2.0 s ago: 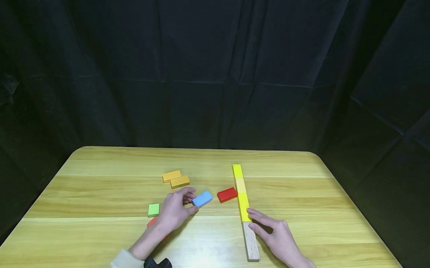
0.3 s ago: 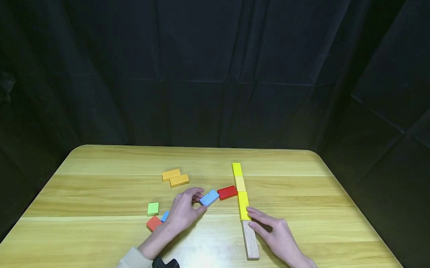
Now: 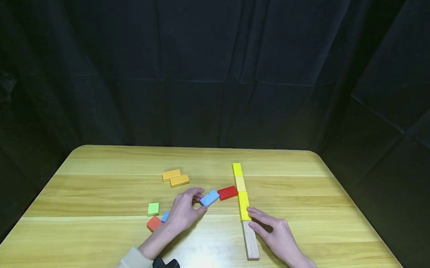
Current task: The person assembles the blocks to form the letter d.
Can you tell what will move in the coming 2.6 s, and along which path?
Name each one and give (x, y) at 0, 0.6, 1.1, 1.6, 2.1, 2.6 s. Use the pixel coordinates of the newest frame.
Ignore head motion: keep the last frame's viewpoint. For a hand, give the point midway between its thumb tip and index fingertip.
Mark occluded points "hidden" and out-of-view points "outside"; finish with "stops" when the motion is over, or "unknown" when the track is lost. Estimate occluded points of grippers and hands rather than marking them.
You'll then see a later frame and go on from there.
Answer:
left hand: (214, 196) (215, 197) (214, 197) (210, 190) (183, 174) (177, 175)

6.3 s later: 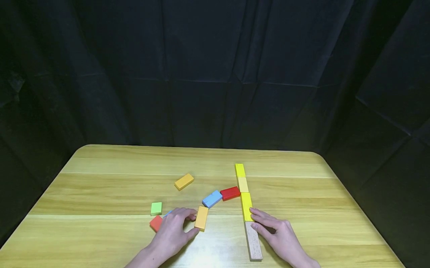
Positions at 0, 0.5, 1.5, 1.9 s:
left hand: (207, 217) (207, 218) (207, 213) (195, 197)

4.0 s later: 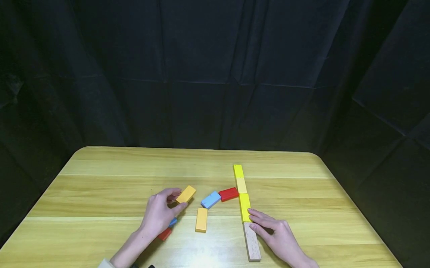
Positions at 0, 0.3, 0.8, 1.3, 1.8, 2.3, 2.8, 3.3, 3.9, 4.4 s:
orange rectangular block: hidden (189, 207) (194, 229) (193, 243) (195, 243) (197, 243) (199, 245) stops

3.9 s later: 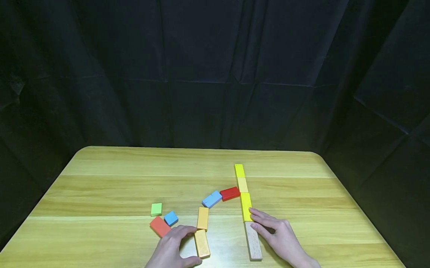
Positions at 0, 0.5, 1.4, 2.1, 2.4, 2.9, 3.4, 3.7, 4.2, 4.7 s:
coral red rectangular block: (160, 227) (160, 227) (160, 227) (162, 229) (163, 230) (171, 233) (201, 248) (217, 255) (221, 258) (223, 258)
left hand: (210, 239) (210, 239) (175, 222) (175, 225) (176, 225) (184, 229) (215, 241) (228, 247) (234, 249) (235, 250)

